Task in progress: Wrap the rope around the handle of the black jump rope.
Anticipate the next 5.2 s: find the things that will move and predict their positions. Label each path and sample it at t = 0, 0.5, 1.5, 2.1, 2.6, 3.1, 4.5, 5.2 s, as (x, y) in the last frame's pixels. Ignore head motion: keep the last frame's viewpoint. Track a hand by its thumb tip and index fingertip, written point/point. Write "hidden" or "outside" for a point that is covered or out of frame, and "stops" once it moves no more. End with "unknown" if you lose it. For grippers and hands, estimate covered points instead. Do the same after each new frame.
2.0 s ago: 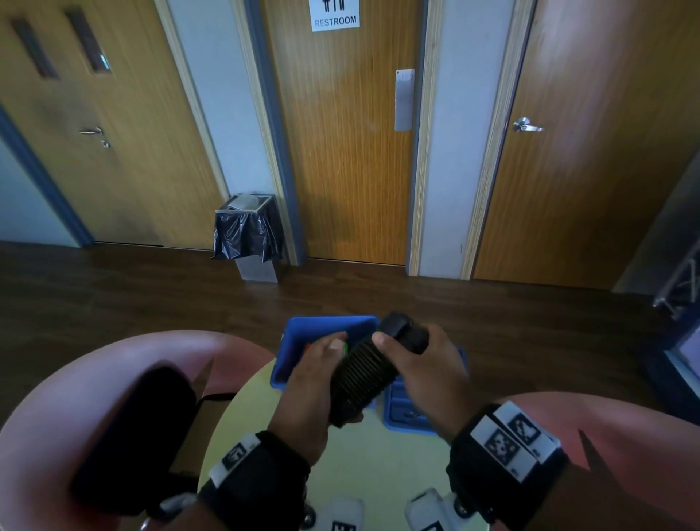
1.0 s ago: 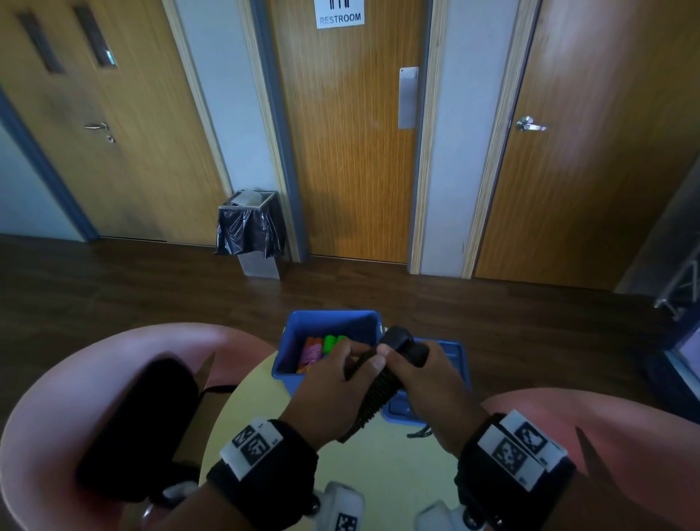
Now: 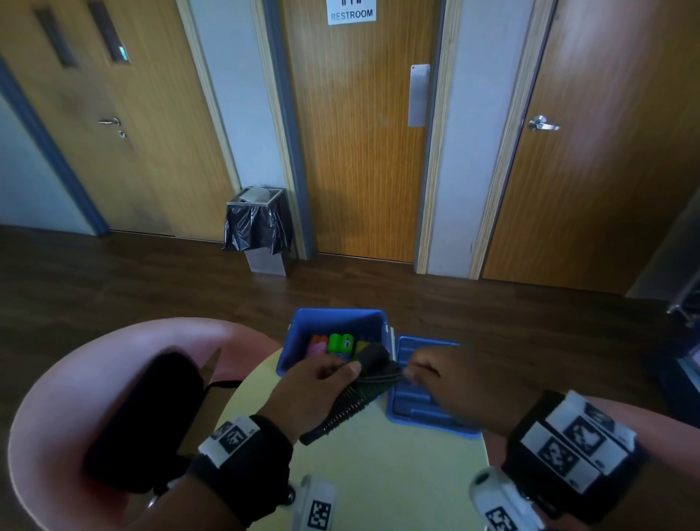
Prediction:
black jump rope: (352, 394) (362, 401) (348, 364) (344, 348) (341, 350) (321, 355) (273, 364) (195, 321)
left hand: (358, 360)/(355, 382) (369, 365)/(365, 391) (349, 322)/(375, 361) (337, 311)/(375, 339) (331, 314)/(369, 338) (307, 329)/(339, 346) (269, 331)/(291, 348) (197, 310)/(228, 311)
right hand: (401, 363)/(422, 389) (422, 346)/(424, 371) (358, 376)/(377, 322) (356, 348)/(366, 365) (333, 393)/(352, 365) (318, 381)/(336, 389) (272, 386)/(285, 411) (196, 329)/(197, 352)

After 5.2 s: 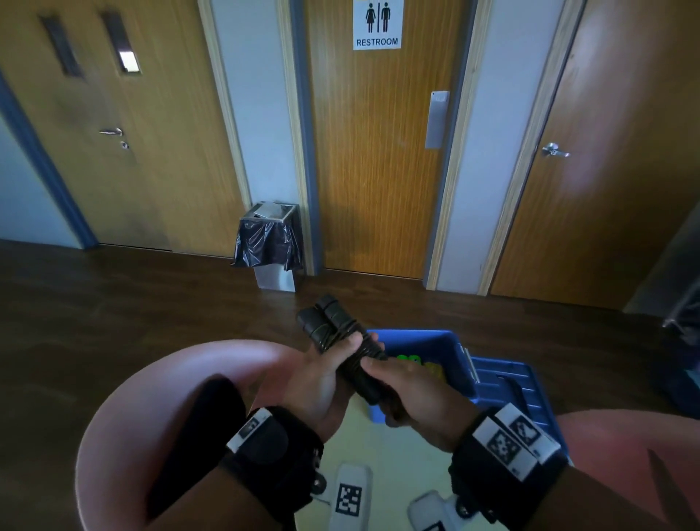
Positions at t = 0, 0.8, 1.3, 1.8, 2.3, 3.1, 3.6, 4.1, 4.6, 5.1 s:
black jump rope: (352, 350) (329, 324) (323, 303) (321, 299) (326, 307) (341, 347) (340, 340) (343, 411) (379, 366) (441, 368)
left hand: (360, 339)/(363, 338) (337, 299)/(342, 312) (347, 310)/(321, 292) (343, 310)/(315, 287) (345, 315)/(327, 298) (363, 333)/(358, 351) (336, 279)/(379, 316) (351, 316)/(385, 394) (365, 291)/(382, 299) (423, 303)/(429, 304)
right hand: (361, 359)/(371, 384) (364, 353)/(367, 367) (342, 339)/(363, 371) (343, 322)/(356, 349) (338, 351)/(351, 372) (332, 362)/(352, 362) (333, 393)/(348, 369) (349, 439)/(321, 396) (343, 350)/(355, 315) (419, 394)/(420, 328)

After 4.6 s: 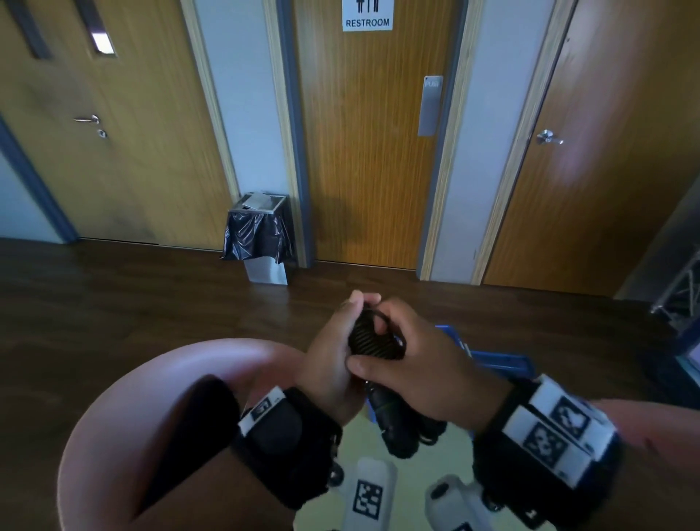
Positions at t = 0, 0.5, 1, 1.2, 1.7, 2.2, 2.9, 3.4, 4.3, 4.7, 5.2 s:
black jump rope: (385, 378) (453, 378) (535, 399) (563, 412) (597, 413) (626, 413) (630, 390) (628, 417) (673, 405) (636, 371) (593, 380)
left hand: (368, 295)/(385, 302) (431, 307)/(437, 307) (513, 314)/(508, 314) (534, 323)/(531, 321) (537, 324)/(543, 318) (559, 346)/(569, 351) (586, 332)/(607, 355) (581, 379)/(625, 396) (658, 357)/(672, 355) (599, 342)/(610, 340) (599, 375)/(559, 333)
right hand: (346, 363)/(357, 323) (430, 409)/(429, 335) (519, 425)/(529, 385) (547, 438)/(554, 399) (594, 437)/(584, 342) (635, 467)/(621, 372) (641, 433)/(593, 335) (600, 403)/(627, 409) (678, 411)/(671, 396) (649, 385)/(612, 339) (609, 412)/(578, 383)

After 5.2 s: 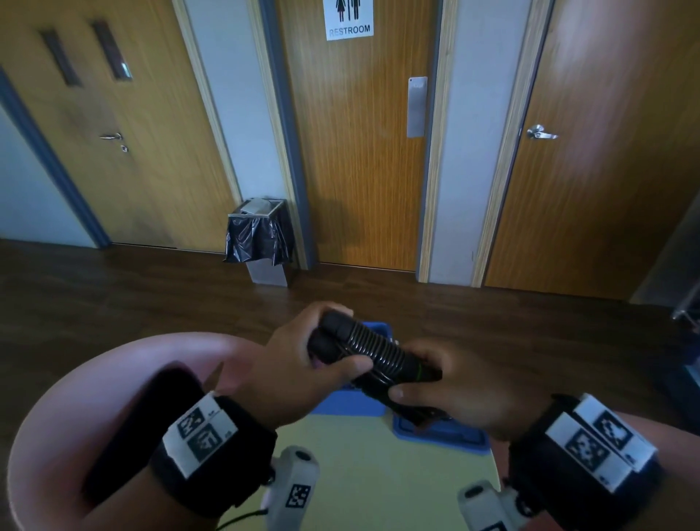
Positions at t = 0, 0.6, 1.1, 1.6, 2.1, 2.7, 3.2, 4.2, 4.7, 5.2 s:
black jump rope: (377, 365) (391, 394) (425, 425) (413, 395) (382, 360) (373, 370) (369, 397) (160, 306) (149, 317) (132, 288)
left hand: (361, 358)/(354, 320) (394, 343)/(387, 332) (397, 360)/(413, 375) (382, 381)/(364, 387) (376, 350)/(359, 361) (373, 355)/(347, 383) (318, 333)/(361, 347) (163, 279)/(197, 284) (164, 291)/(188, 306) (137, 265)/(165, 269)
right hand: (387, 395)/(381, 369) (382, 366)/(370, 374) (433, 376)/(378, 401) (391, 424)/(367, 363) (369, 390)/(356, 326) (358, 398)/(352, 352) (361, 412)/(334, 403) (161, 301)/(164, 317) (154, 317)/(159, 324) (143, 290)/(150, 303)

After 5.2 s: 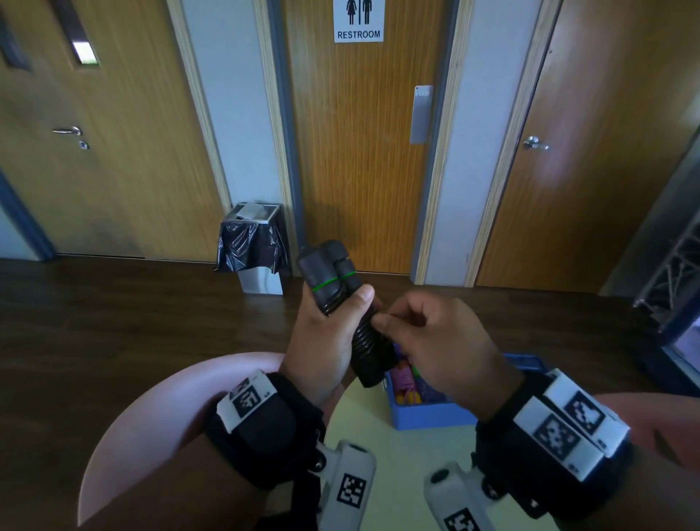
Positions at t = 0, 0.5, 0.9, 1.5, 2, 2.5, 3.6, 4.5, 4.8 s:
black jump rope: (348, 313) (352, 327) (352, 321) (368, 309) (370, 302) (380, 313) (634, 356) (671, 320) (638, 326)
left hand: (366, 286)/(355, 288) (348, 279)/(354, 296) (346, 276)/(355, 294) (363, 269)/(367, 276) (366, 263)/(362, 269) (381, 266)/(372, 274) (625, 296)/(597, 313) outside/(636, 293) (662, 328)/(623, 295)
right hand: (375, 315)/(387, 329) (384, 328)/(392, 335) (398, 338)/(378, 334) (404, 320)/(395, 311) (401, 315)/(414, 297) (417, 330)/(402, 323) (670, 362)/(688, 352) outside (685, 338)/(671, 329)

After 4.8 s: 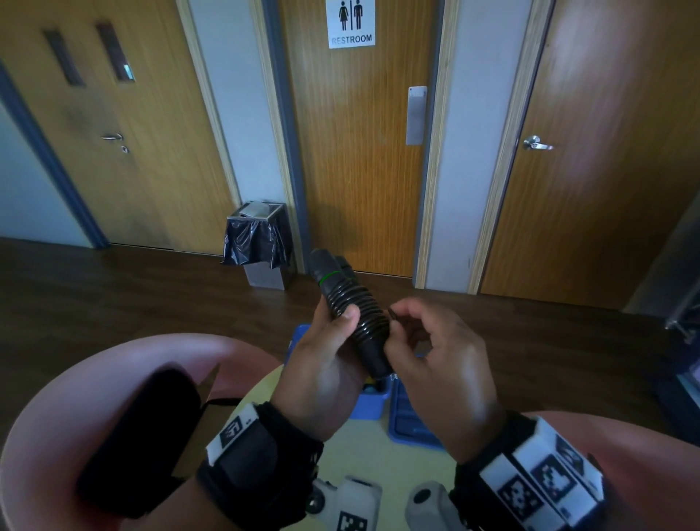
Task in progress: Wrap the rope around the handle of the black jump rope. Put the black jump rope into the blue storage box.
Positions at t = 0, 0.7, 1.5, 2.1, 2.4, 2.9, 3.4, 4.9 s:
black jump rope: (353, 311) (300, 305) (331, 313) (335, 323) (329, 320) (347, 315) (368, 322) hidden
left hand: (361, 313)/(372, 284) (323, 328)/(318, 275) (356, 335)/(348, 278) (357, 359)/(324, 274) (355, 349)/(323, 273) (372, 340)/(351, 279) (378, 337)/(375, 302) unknown
right hand: (391, 326)/(383, 316) (340, 331)/(337, 318) (382, 351)/(373, 344) (358, 364)/(373, 362) (352, 344)/(373, 372) (374, 334)/(387, 365) (393, 335)/(367, 356) unknown

